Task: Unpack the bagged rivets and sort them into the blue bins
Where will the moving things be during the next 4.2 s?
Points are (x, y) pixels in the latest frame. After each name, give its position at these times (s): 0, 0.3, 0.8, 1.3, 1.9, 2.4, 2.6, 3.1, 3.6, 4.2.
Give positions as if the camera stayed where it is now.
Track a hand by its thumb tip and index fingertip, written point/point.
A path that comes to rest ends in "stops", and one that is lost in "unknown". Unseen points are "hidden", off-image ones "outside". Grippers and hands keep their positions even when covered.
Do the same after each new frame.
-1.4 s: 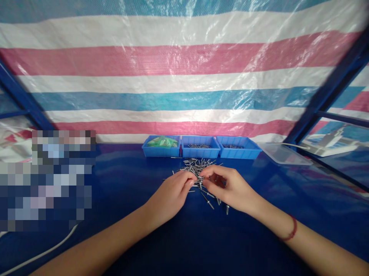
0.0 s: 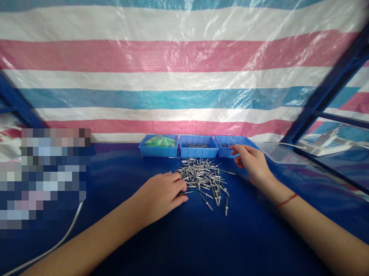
silver blind rivet: (187, 192) (190, 187) (196, 180) (195, 179) (213, 151) hidden hidden hidden hidden hidden
silver blind rivet: (206, 202) (206, 202) (206, 202) (206, 202) (206, 202) (204, 206) (197, 185) (195, 178) (196, 182) (192, 179)
left hand: (186, 195)/(183, 194) (188, 187)/(188, 192) (193, 182)/(196, 185) (192, 183)/(192, 183) (197, 192)/(203, 186) (202, 202)/(201, 204) (196, 188)/(198, 189) (194, 181)/(195, 175) (198, 187)/(200, 190) (191, 181)/(194, 180)
right hand: (233, 145)/(230, 149) (231, 145)/(229, 149) (198, 181)/(197, 184) (200, 181)/(200, 183) (214, 156)/(214, 164) (235, 145)/(231, 147) (215, 158)/(214, 164) (198, 183)/(197, 186) (200, 185)/(195, 182) (202, 179)/(201, 181)

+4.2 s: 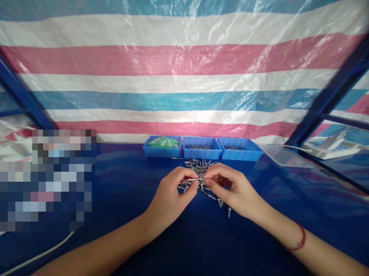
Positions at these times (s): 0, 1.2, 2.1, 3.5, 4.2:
silver blind rivet: hidden (192, 184) (200, 180) hidden hidden
right hand: (206, 180)/(205, 182) (219, 162)/(216, 165) (203, 184)/(198, 187) unknown

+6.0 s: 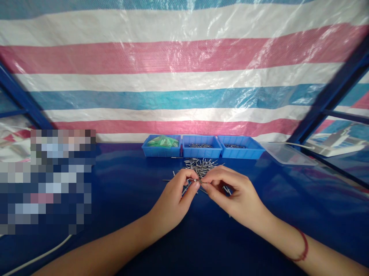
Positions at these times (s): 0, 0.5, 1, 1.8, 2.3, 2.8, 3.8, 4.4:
silver blind rivet: (197, 181) (214, 153) hidden hidden hidden hidden hidden hidden
silver blind rivet: hidden hidden (195, 187) (200, 177) (201, 180) (201, 179) (210, 155) hidden
left hand: (196, 183)/(198, 181) (196, 186)/(199, 172) (192, 188)/(193, 190) (196, 181)/(195, 181) (201, 184)/(204, 183) (201, 184)/(204, 182) (196, 180)/(196, 171) (185, 183)/(183, 176)
right hand: (206, 185)/(203, 186) (216, 162)/(215, 166) (242, 142)/(240, 149) (201, 180)/(197, 172) (202, 177)/(199, 180) (203, 180)/(200, 178) (213, 163)/(212, 171) (238, 147)/(236, 149)

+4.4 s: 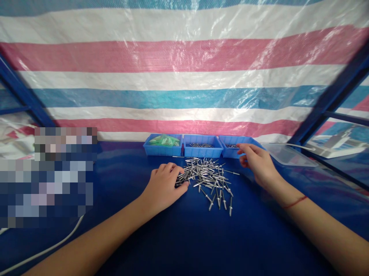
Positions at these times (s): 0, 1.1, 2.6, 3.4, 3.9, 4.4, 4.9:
silver blind rivet: hidden (199, 179) (233, 142) hidden hidden hidden hidden
left hand: (186, 182)/(184, 175) (196, 180)/(198, 183) (192, 183)/(196, 184) (193, 183)/(193, 185) (198, 182)/(197, 171) (202, 188)/(203, 179) (203, 188)/(203, 188)
right hand: (239, 146)/(237, 149) (202, 180)/(201, 182) (231, 149)/(230, 154) (207, 179)/(204, 181) (204, 184)/(200, 182) (204, 186)/(199, 187) (204, 183)/(202, 186)

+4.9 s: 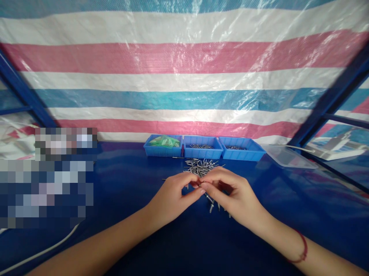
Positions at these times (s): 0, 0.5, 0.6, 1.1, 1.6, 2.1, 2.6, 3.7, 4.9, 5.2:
left hand: (203, 189)/(203, 189) (197, 183)/(195, 183) (198, 184)/(196, 179) (195, 189)/(197, 178) (193, 185)/(193, 183) (189, 175)/(191, 177) (192, 177)/(194, 178) (195, 179)/(196, 176) (192, 173)/(187, 157) (187, 169)/(183, 157)
right hand: (204, 184)/(202, 187) (202, 184)/(199, 187) (202, 183)/(199, 187) (238, 146)/(236, 149) (219, 158)/(215, 162) (207, 175)/(205, 174) (206, 175)/(205, 177) (204, 179)/(204, 186) (214, 168)/(214, 163) (208, 173)/(208, 169)

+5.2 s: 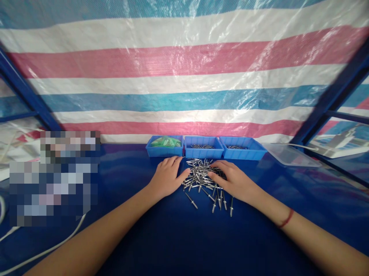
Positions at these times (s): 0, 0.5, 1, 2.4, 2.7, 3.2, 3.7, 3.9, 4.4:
silver blind rivet: (191, 162) (190, 163) (190, 162) (197, 176) (213, 153) hidden hidden hidden hidden
silver blind rivet: (191, 201) (191, 201) (191, 201) (191, 201) (191, 201) (191, 201) (206, 197) (209, 200) (210, 198)
left hand: (188, 169)/(184, 158) (186, 167)/(187, 163) (186, 166)/(190, 163) (202, 179)/(199, 178) (201, 178)/(200, 171) (191, 196)/(194, 195) (200, 191)/(202, 195) (201, 191)/(206, 198) (205, 193)/(202, 191)
right hand: (209, 173)/(209, 169) (210, 174)/(209, 172) (211, 174)/(207, 172) (208, 181)/(205, 182) (220, 161)/(216, 165) (241, 145)/(235, 149) (206, 179)/(207, 192) (202, 183)/(204, 200) (201, 184)/(203, 197)

